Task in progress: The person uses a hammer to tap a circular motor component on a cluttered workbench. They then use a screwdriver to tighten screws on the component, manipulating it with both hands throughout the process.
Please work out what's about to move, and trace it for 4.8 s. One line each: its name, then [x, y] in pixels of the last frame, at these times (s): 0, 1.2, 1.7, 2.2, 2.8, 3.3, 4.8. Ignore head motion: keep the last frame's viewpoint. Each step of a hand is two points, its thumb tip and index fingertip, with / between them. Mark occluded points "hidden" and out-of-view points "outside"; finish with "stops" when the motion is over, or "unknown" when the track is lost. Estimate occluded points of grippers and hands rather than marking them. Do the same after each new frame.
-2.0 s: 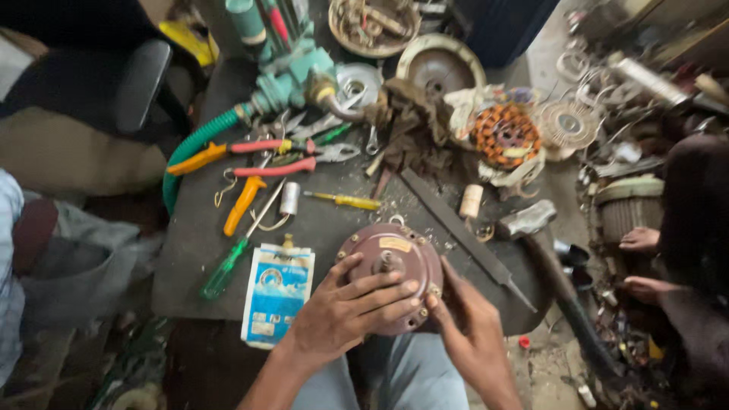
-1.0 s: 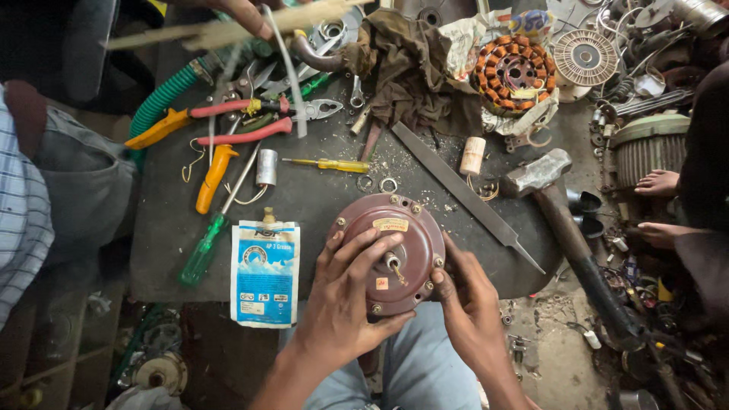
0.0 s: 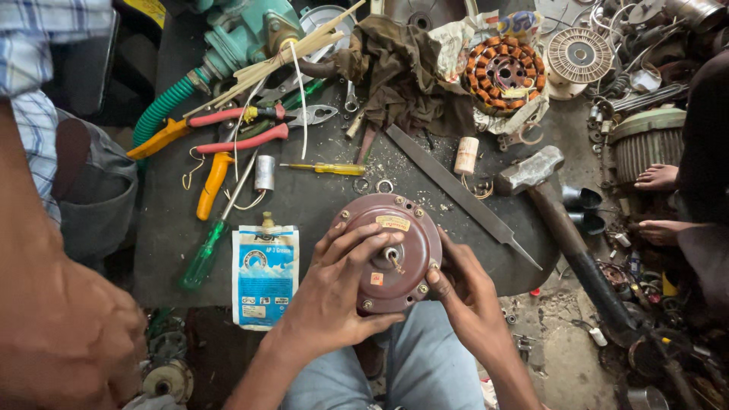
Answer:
round maroon motor housing: [385, 253] [385, 244] [380, 237] [381, 237] stops
left hand: [397, 321]/[387, 237] [406, 298]/[390, 228] [409, 284]/[390, 213] [418, 281]/[389, 216] [416, 284]/[392, 214] [414, 290]/[393, 212] [413, 296]/[398, 217]
right hand: [428, 273]/[434, 230] [429, 265]/[434, 227] [433, 272]/[435, 238] [430, 276]/[436, 243] [430, 278]/[437, 246] [437, 265]/[437, 234] [441, 255]/[438, 221]

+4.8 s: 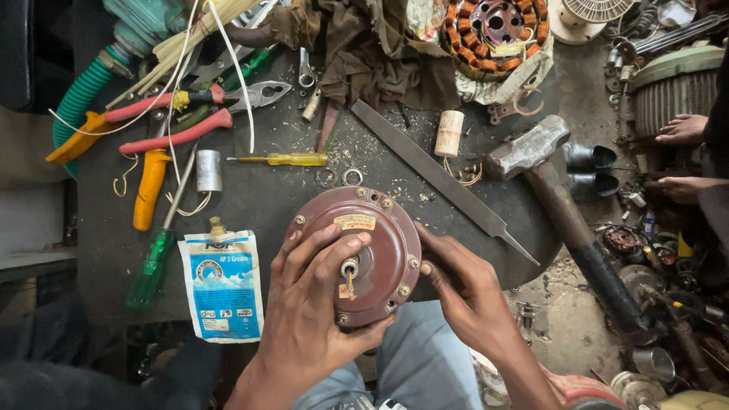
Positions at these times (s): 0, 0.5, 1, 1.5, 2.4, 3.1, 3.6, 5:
round maroon motor housing: [352, 256] [352, 256] [359, 268] [369, 291] [354, 274] [341, 277] [342, 278] [364, 251]
small yellow screwdriver: [282, 159] [282, 159] [282, 159] [282, 159] [282, 159] [282, 159] [282, 159] [508, 306]
left hand: [386, 321]/[358, 238] [384, 321]/[360, 242] [385, 335]/[367, 261] [390, 344]/[372, 276] [381, 328]/[354, 265] [375, 336]/[341, 265] [371, 341]/[343, 267] [383, 315]/[362, 248]
right hand: [420, 266]/[416, 225] [421, 265]/[415, 223] [426, 272]/[422, 232] [504, 197]/[485, 177] [458, 322]/[458, 302] [398, 329]/[388, 311] [457, 272]/[455, 250] [528, 332]/[548, 292]

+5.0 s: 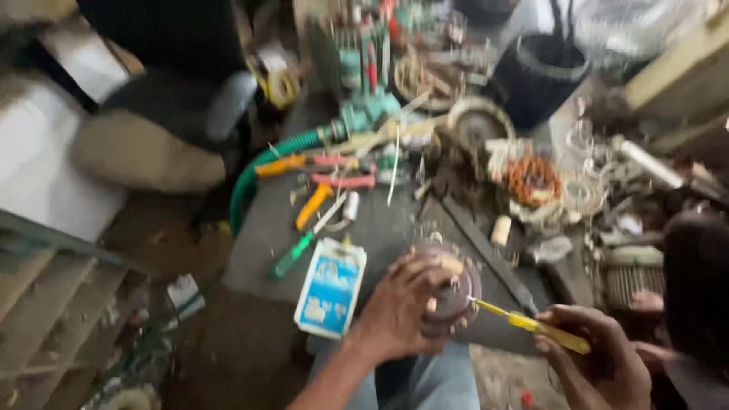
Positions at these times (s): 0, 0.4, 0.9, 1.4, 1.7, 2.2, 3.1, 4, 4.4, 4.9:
small yellow screwdriver: [533, 325] [495, 357] [485, 349] [463, 347] [475, 343] [473, 336] [462, 340] [488, 326] [479, 237] [435, 226]
left hand: [434, 347]/[440, 283] [433, 354]/[440, 281] [435, 355]/[441, 281] [431, 357]/[440, 280] [433, 357]/[441, 282] [432, 356]/[441, 282] [436, 350]/[442, 280] [449, 339]/[440, 273] [405, 339]/[440, 272] [453, 336]/[445, 269]
right hand: [544, 346]/[555, 315] [499, 371]/[517, 346] [487, 359]/[509, 340] [460, 352]/[477, 325] [462, 342]/[481, 320] [469, 343]/[481, 316] [472, 351]/[476, 313] [476, 327]/[490, 307] [474, 241]/[483, 218] [517, 281]/[511, 267]

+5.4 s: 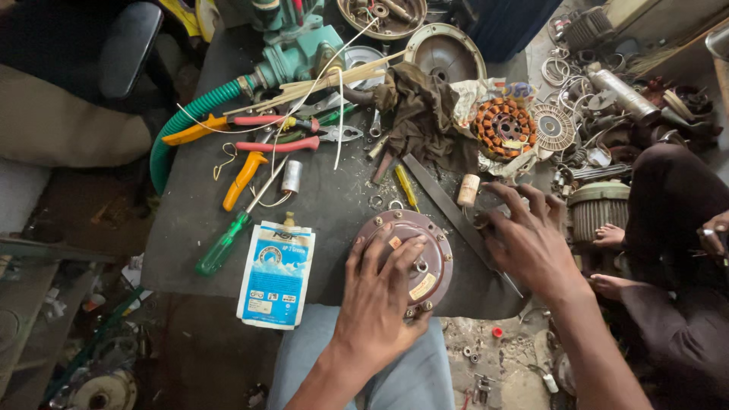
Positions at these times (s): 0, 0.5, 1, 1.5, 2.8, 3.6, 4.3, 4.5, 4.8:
large green-handled screwdriver: [241, 220] [241, 220] [241, 220] [241, 220] [241, 220] [241, 220] [241, 220] [232, 224] [256, 362]
left hand: [425, 311]/[416, 242] [423, 309]/[415, 243] [423, 313]/[417, 244] [422, 310]/[416, 245] [409, 320]/[422, 248] [413, 316]/[422, 250] [251, 275]/[230, 235] [217, 260]/[201, 238] [253, 407]/[228, 364]
right hand: [492, 244]/[485, 219] [500, 247]/[494, 220] [509, 189]/[512, 165] [493, 241]/[491, 221] [422, 332]/[419, 310] [418, 333]/[421, 313] [439, 334]/[446, 321] [442, 341]/[448, 332] outside

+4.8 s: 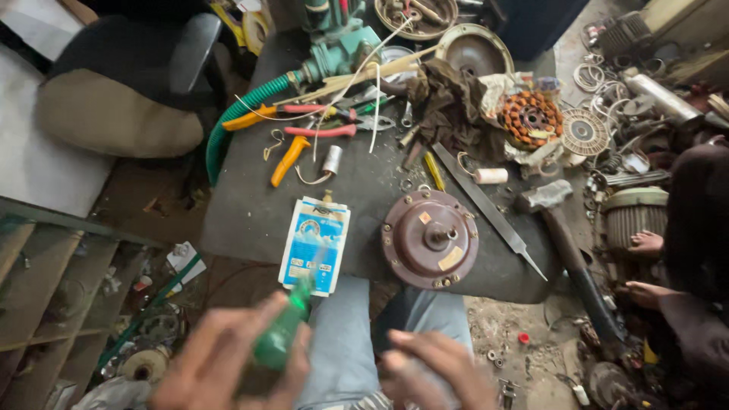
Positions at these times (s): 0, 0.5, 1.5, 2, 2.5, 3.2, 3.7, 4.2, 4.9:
large green-handled screwdriver: [296, 305] [539, 331] [496, 312] [488, 299] [482, 309] [488, 306] [492, 315] [505, 305] [570, 247]
left hand: [295, 337]/[276, 297] [460, 322]/[423, 216] [440, 296]/[441, 218] [438, 295]/[440, 221] [435, 296]/[439, 218] [439, 297]/[439, 218] [445, 296]/[443, 220] [447, 290]/[443, 216] [397, 289]/[445, 215]
right hand: [388, 379]/[395, 351] [531, 332]/[625, 319] [481, 319]/[537, 289] [478, 311]/[530, 284] [471, 315]/[512, 284] [480, 313]/[517, 286] [499, 334]/[539, 312] [507, 318]/[557, 292] [547, 224]/[556, 208]

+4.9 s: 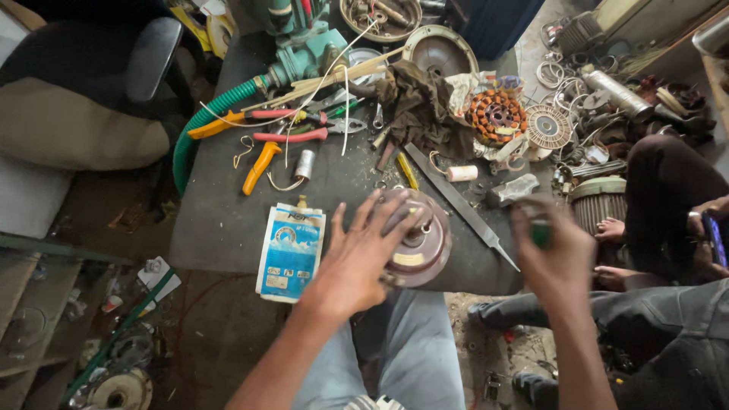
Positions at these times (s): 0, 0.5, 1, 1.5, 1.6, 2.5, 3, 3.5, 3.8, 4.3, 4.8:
large green-handled screwdriver: [540, 233] [548, 245] [528, 213] [524, 206] [525, 204] [490, 208] [505, 258] [459, 292] [447, 304] [463, 306] [476, 320]
left hand: [376, 286]/[418, 210] [396, 291]/[412, 217] [398, 287]/[409, 214] [398, 290]/[407, 213] [397, 290]/[407, 213] [400, 293]/[407, 214] [398, 291]/[408, 215] [423, 287]/[407, 214] [418, 284]/[409, 218] [418, 298]/[397, 223] [423, 310]/[423, 295]
right hand: [516, 212]/[523, 196] [481, 218]/[489, 206] [482, 219]/[473, 196] [483, 214]/[469, 191] [486, 216]/[470, 191] [484, 223]/[476, 196] [487, 264]/[485, 244] [438, 291]/[430, 276] [427, 296]/[422, 276] [434, 301]/[434, 281] [443, 312]/[443, 297]

